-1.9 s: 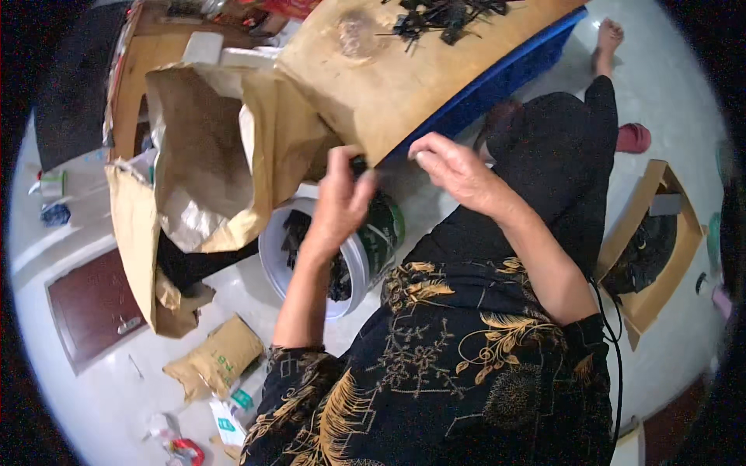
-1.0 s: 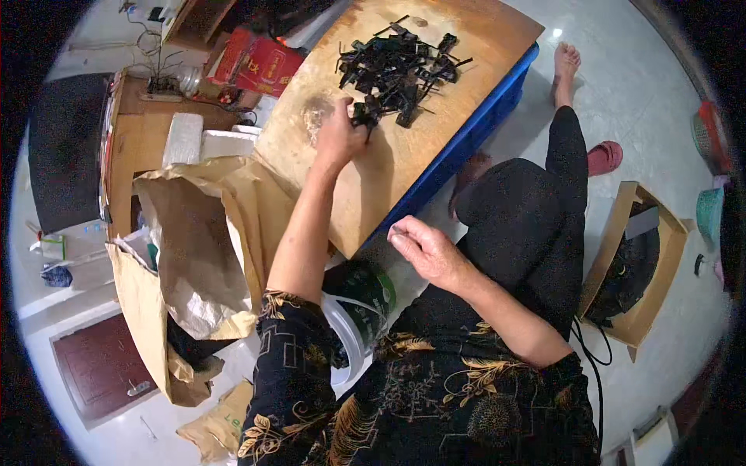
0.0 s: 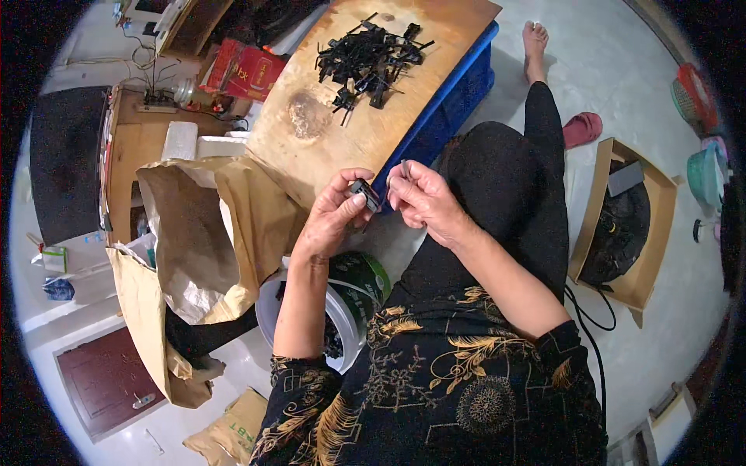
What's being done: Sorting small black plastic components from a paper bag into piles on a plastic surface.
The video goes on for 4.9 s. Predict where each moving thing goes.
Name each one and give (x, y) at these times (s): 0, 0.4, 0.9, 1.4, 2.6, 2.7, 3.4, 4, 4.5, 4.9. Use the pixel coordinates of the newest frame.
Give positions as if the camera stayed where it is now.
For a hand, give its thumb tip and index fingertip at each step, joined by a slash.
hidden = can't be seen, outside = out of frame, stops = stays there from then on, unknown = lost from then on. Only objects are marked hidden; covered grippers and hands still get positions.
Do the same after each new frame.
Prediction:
small metal blade: (407, 171) (391, 183) (365, 187) (375, 180) (376, 189) (375, 185) (389, 184) (380, 187) (381, 188) (390, 175)
black plastic component: (366, 195) (377, 207) (353, 200) (366, 187) (366, 192) (365, 187) (379, 203) (377, 187) (375, 195) (345, 154)
left hand: (367, 196)/(369, 174) (378, 211)/(384, 178) (359, 202)/(352, 175) (377, 206)/(356, 163) (374, 199)/(366, 180) (373, 193)/(365, 172) (385, 214)/(386, 186) (378, 199)/(374, 174) (380, 202)/(380, 178) (342, 150)/(342, 145)
right hand: (396, 178)/(395, 185) (384, 199)/(384, 199) (361, 200)/(356, 203) (369, 192)/(372, 191) (378, 190)/(382, 195) (377, 187)/(379, 193) (383, 192)/(375, 193) (382, 190)/(372, 185) (381, 192)/(379, 194) (389, 178)/(381, 170)

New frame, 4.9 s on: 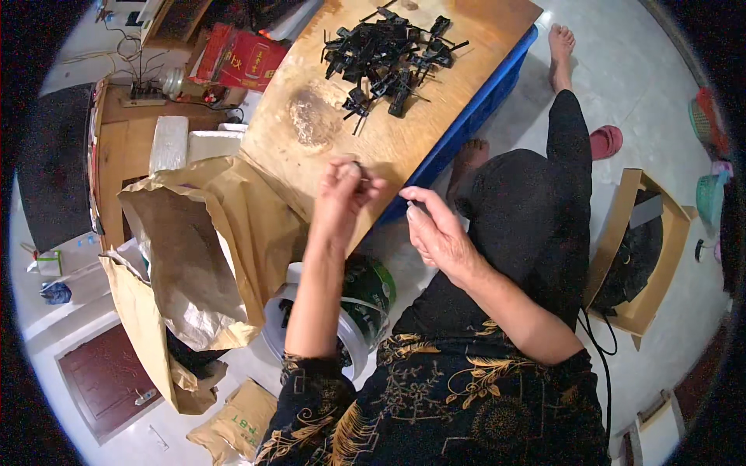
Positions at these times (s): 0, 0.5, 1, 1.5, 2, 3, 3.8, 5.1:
small metal blade: (411, 204) (414, 205) (417, 206) (420, 207) (407, 223) (403, 213) (394, 216) (408, 223)
black plastic component: hidden (347, 110) (315, 186) (393, 219) (396, 249) (388, 230) (393, 212) (394, 236)
cross-shaped black plastic scrap: hidden hidden (319, 150) (331, 167) stops
left hand: (354, 167)/(353, 160) (355, 124)/(339, 117) (317, 159)/(322, 165) (382, 240)/(375, 240) (386, 270)/(382, 266) (398, 248)/(387, 212) (395, 225)/(390, 199) (402, 248)/(399, 219)
right hand: (412, 209)/(400, 195) (402, 215)/(392, 209) (405, 212)/(395, 210) (411, 220)/(401, 200) (405, 232)/(408, 241) (393, 230)/(394, 230) (398, 219)/(384, 211) (404, 232)/(399, 242)

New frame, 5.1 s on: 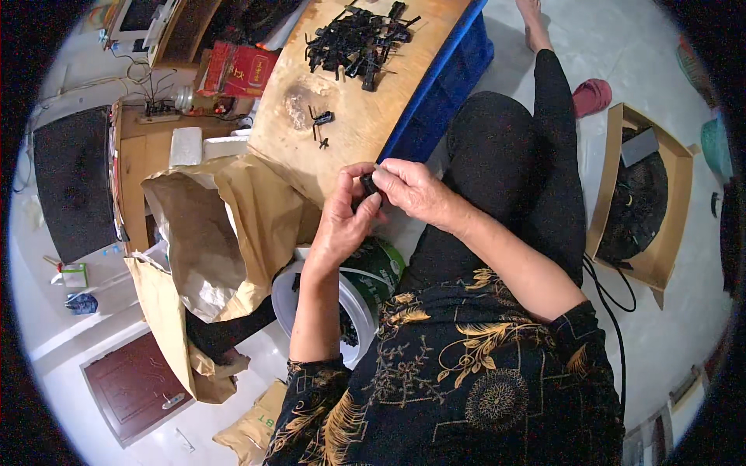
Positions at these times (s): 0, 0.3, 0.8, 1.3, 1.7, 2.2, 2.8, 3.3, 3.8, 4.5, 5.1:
small metal blade: (379, 169) (370, 182) (367, 187) (374, 187) (379, 186) (382, 176) (385, 162) (387, 162) (383, 165) stops
black plastic component: (323, 118) (323, 118) (323, 118) (323, 118) (323, 118) (334, 126) (376, 184) (380, 186) (376, 172) (374, 171) (377, 166)
left hand: (379, 195)/(375, 171) (373, 191)/(367, 173) (370, 197)/(361, 186) (307, 294)/(297, 285) (320, 141)/(313, 127) (335, 137)/(330, 129) (384, 197)/(371, 177) (390, 200)/(380, 169) (378, 183)/(377, 161) (378, 179)/(374, 157) (384, 178)/(376, 154)
right hand: (375, 177)/(374, 188) (374, 182)/(379, 197) (370, 190)/(372, 192) (367, 197)/(370, 201) (379, 193)/(381, 196) (377, 178)/(377, 171) (381, 171)/(384, 180) (381, 169)/(391, 182) (387, 166)/(379, 170) (382, 172)/(377, 159) (384, 171)/(377, 162)

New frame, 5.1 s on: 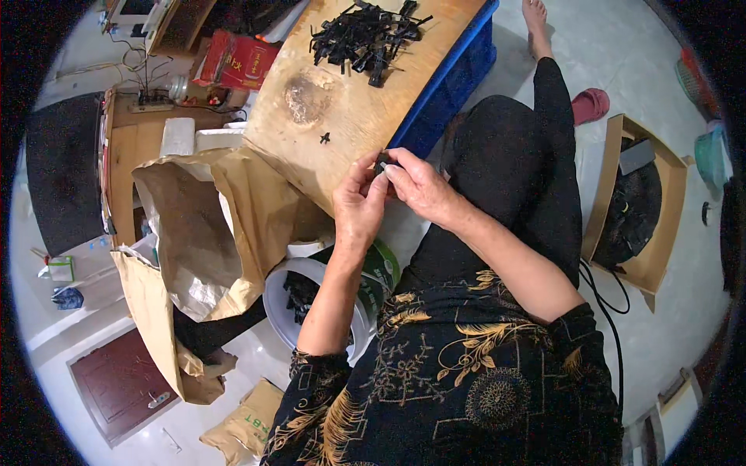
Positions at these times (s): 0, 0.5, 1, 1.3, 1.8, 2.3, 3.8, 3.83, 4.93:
black plastic component: (382, 163) (369, 168) (367, 190) (368, 185) (367, 178) (362, 125) hidden hidden hidden
black plastic component: (378, 76) (378, 76) (378, 76) (378, 76) (378, 76) (378, 76) (376, 187) (377, 190) (366, 172)
left hand: (389, 175)/(381, 151) (374, 179)/(370, 157) (373, 199)/(374, 171) (382, 196)/(377, 172) (378, 187)/(371, 172) (358, 98)/(358, 107) (388, 201)/(388, 175) (392, 201)/(390, 174) (380, 177)/(371, 160)
right hand: (388, 168)/(381, 160) (382, 172)/(379, 173) (376, 187)/(377, 190) (378, 181)/(379, 190) (381, 182)/(383, 185) (383, 166)/(380, 162) (381, 182)/(380, 187) (381, 183)/(379, 187) (380, 172)/(385, 176)

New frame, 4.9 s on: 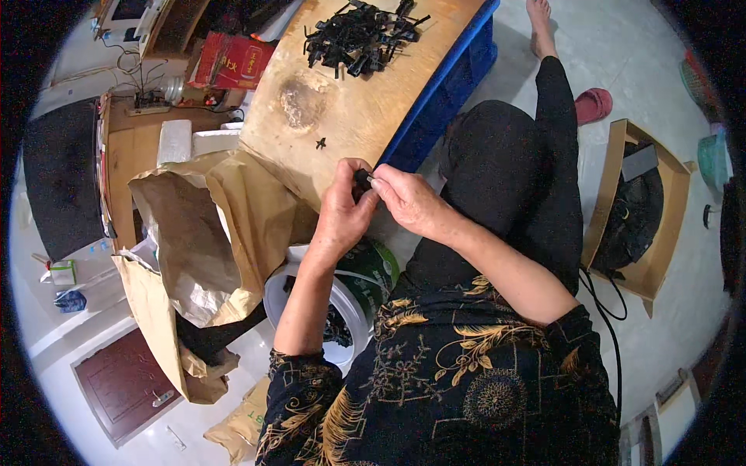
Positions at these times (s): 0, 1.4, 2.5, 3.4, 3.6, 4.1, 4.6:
small metal blade: (371, 178) (388, 166) hidden (380, 186) (379, 185) (377, 184) (405, 156)
black plastic component: hidden hidden hidden hidden hidden (367, 74) (348, 158)
left hand: (376, 187)/(366, 170) (379, 199)/(380, 172) (371, 190)/(367, 171) (322, 187)/(319, 177) (345, 95)/(343, 83) (372, 81)/(360, 69) (350, 159)/(353, 153)
right hand: (375, 181)/(381, 184) (372, 178)/(373, 176) (373, 182)/(366, 176) (378, 191)/(374, 195) (379, 188)/(374, 193) (374, 190)/(369, 194) (393, 165)/(391, 147)

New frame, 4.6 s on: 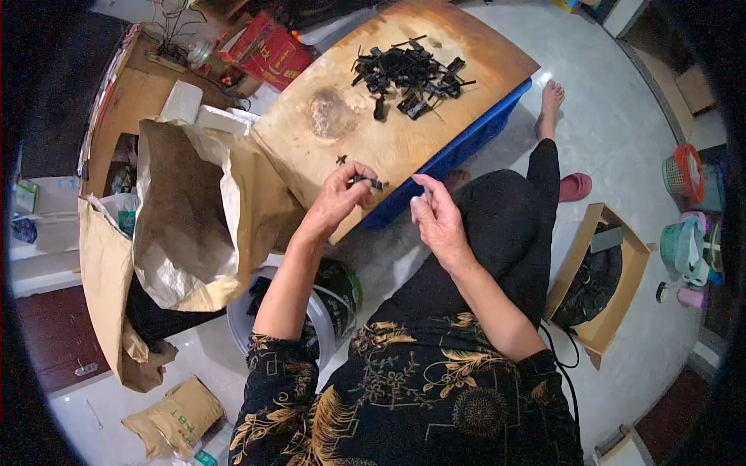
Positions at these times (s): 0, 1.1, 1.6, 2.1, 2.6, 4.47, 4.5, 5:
small metal blade: (425, 195) (400, 210) (401, 205) (401, 200) (402, 195) (400, 217) (400, 217) (387, 219)
black plastic component: (368, 182) (388, 213) (380, 214) (375, 198) (367, 196) (386, 236) (385, 236) (380, 215)
left hand: (371, 183)/(374, 178) (401, 225)/(396, 203) (390, 224)/(386, 210) (380, 203)/(381, 191) (366, 194)/(366, 171) (391, 242)/(394, 219) (391, 242)/(394, 218) (381, 224)/(381, 202)
right hand: (414, 200)/(414, 184) (404, 210)/(400, 220) (388, 220)/(389, 219) (385, 204)/(389, 202) (394, 197)/(394, 201) (384, 228)/(391, 233) (383, 229)/(390, 233) (390, 220)/(383, 212)

